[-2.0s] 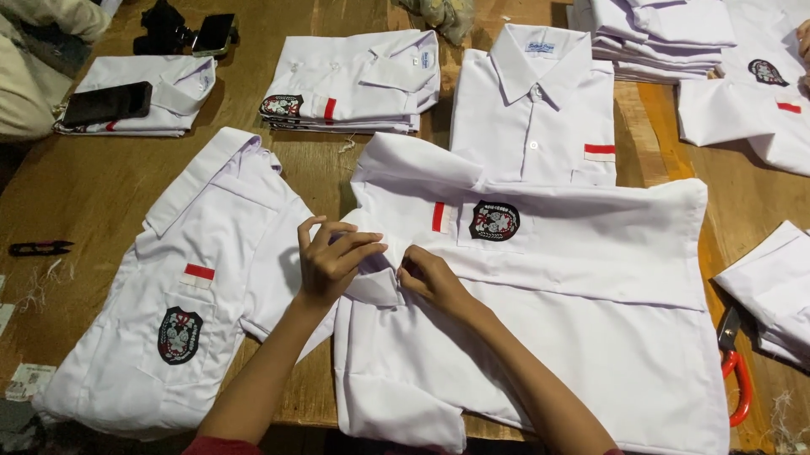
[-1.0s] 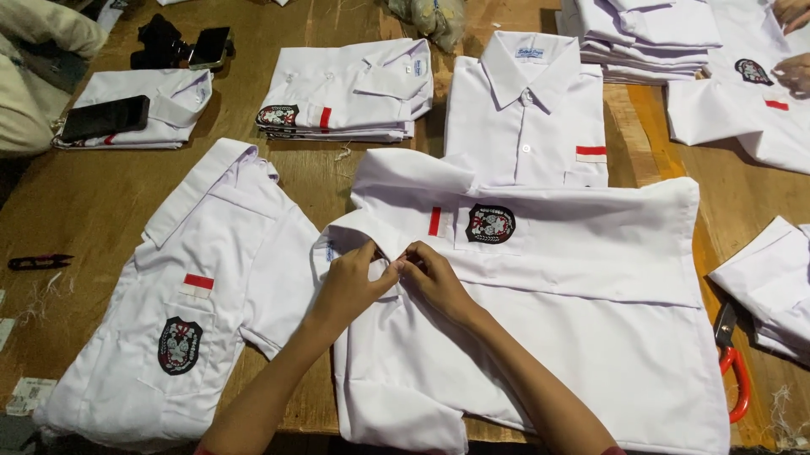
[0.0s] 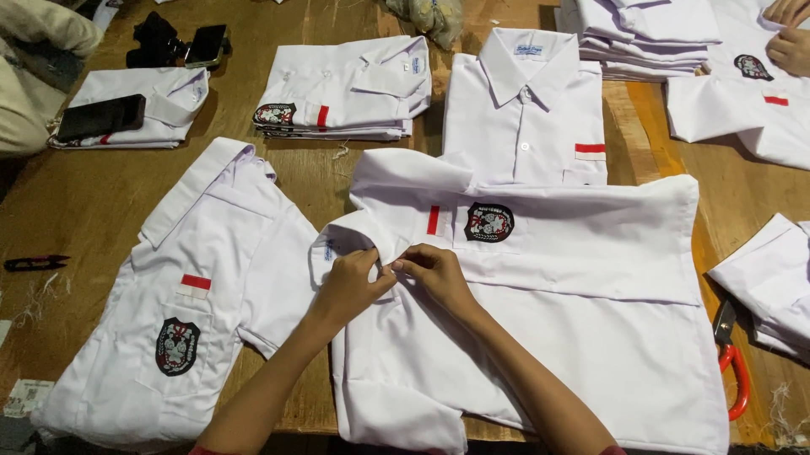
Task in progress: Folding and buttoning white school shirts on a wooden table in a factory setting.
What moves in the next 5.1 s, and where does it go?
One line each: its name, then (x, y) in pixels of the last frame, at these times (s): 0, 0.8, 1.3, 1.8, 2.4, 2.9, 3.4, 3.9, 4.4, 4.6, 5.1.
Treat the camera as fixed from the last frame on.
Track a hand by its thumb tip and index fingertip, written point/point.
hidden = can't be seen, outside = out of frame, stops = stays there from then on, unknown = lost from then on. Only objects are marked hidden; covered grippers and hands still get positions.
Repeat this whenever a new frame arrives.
left hand: (386, 269)/(377, 276) (382, 261)/(373, 273) (383, 261)/(366, 278) (382, 245)/(362, 276) (367, 238)/(358, 275) (379, 256)/(363, 275) (393, 277)/(381, 267) (389, 274)/(373, 270) (378, 264)/(371, 259) (378, 262)/(366, 265) (388, 254)/(374, 259)
right hand: (392, 265)/(396, 259) (387, 264)/(391, 253) (394, 265)/(391, 257) (392, 257)/(395, 253) (393, 258)/(389, 264) (380, 272)/(385, 271) (386, 272)/(391, 265) (396, 266)/(386, 263) (413, 261)/(397, 246) (438, 239)/(426, 231) (484, 271)/(480, 254)

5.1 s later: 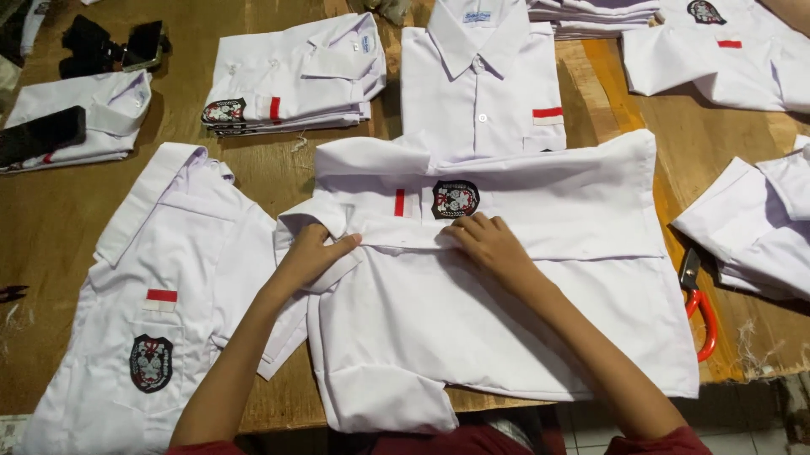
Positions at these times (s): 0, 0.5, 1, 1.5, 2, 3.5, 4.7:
white school shirt with black crest and red flag patch: (481, 260) (473, 252) (464, 257) (465, 258) (464, 258) (469, 262) (476, 260)
right hand: (453, 248)/(447, 232) (635, 218)/(621, 201) (673, 227)/(691, 221) (647, 248)/(665, 241) (744, 233)/(735, 221) (638, 237)/(650, 219) (399, 249)/(404, 239)

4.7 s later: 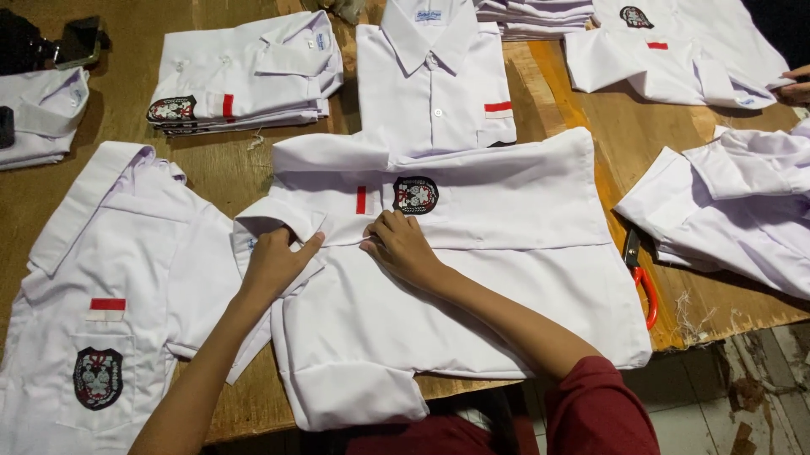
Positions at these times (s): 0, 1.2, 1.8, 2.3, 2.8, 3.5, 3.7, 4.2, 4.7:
left hand: (324, 237)/(298, 250) (362, 242)/(364, 234) (363, 240)/(362, 236) (361, 240)/(361, 235) (363, 241)/(360, 241) stops

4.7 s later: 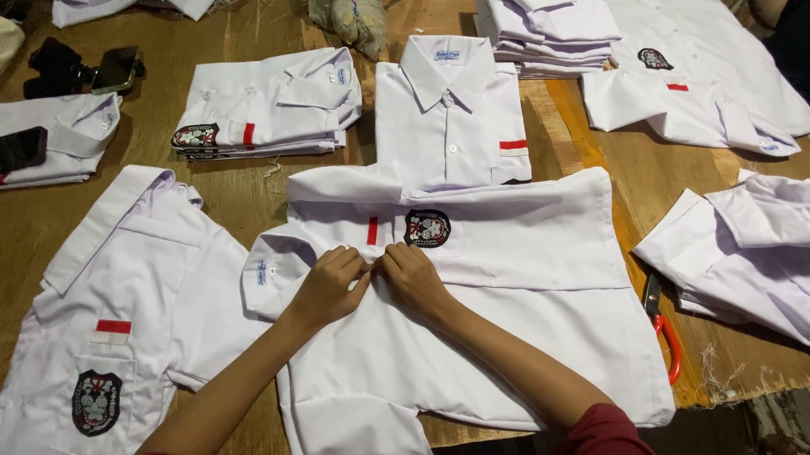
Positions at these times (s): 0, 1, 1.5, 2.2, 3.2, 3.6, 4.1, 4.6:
left hand: (370, 274)/(366, 274) (372, 271)/(371, 270) (371, 269)/(367, 272) (375, 276)/(367, 273) (378, 281)/(371, 283) (427, 291)/(418, 274) (434, 270)/(428, 267) (434, 269)/(425, 264)
right hand: (377, 269)/(384, 271) (381, 270)/(383, 270) (375, 264)/(379, 262) (378, 274)/(376, 270) (537, 274)/(523, 257) (622, 270)/(594, 244) (488, 281)/(478, 271) (439, 271)/(442, 267)

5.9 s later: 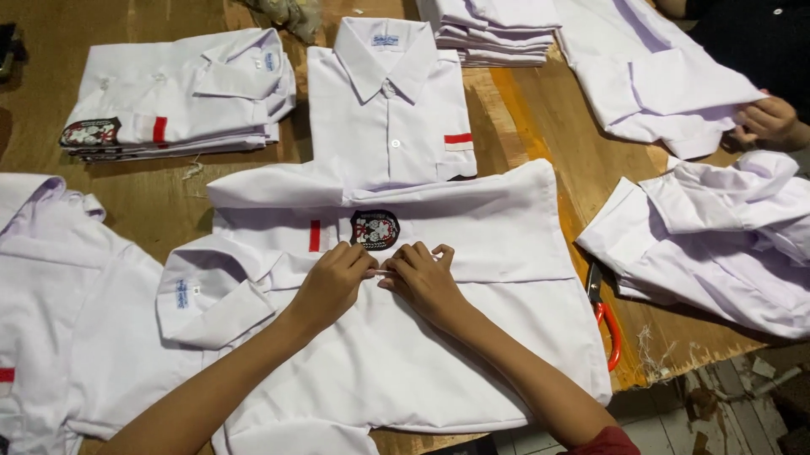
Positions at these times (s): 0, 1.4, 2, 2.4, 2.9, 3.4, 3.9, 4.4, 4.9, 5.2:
right hand: (383, 281)/(389, 268) (382, 274)/(389, 265) (388, 269)/(391, 267) stops

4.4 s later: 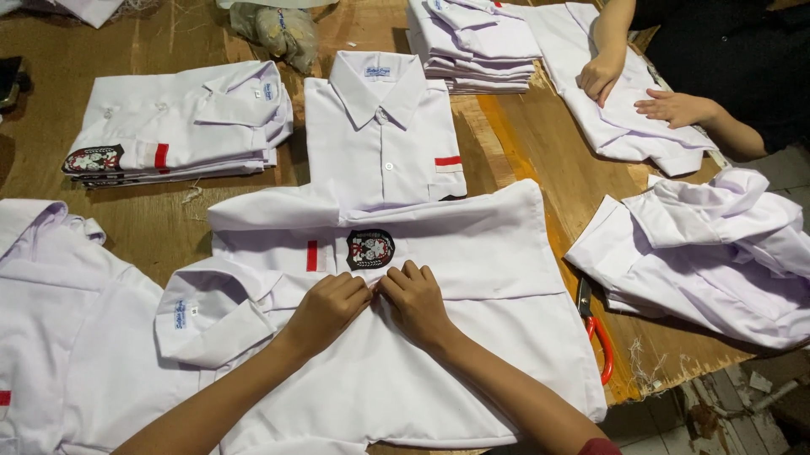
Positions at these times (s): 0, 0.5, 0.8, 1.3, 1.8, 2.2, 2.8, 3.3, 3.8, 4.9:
left hand: (367, 299)/(364, 301) (372, 293)/(367, 288) (371, 295)/(366, 292) (372, 292)/(367, 289) (371, 291)/(368, 289) (371, 292)/(368, 289) (368, 295)/(367, 295) (369, 300)/(367, 301) (370, 299)/(361, 306) (306, 302)/(289, 293)
right hand: (379, 289)/(382, 293) (380, 285)/(386, 289) (383, 286)/(386, 290) (385, 288)/(382, 292) (387, 290)/(383, 289) (386, 291)/(383, 289) (393, 298)/(387, 296) (397, 304)/(387, 298) (405, 286)/(400, 279) (428, 306)/(415, 295)

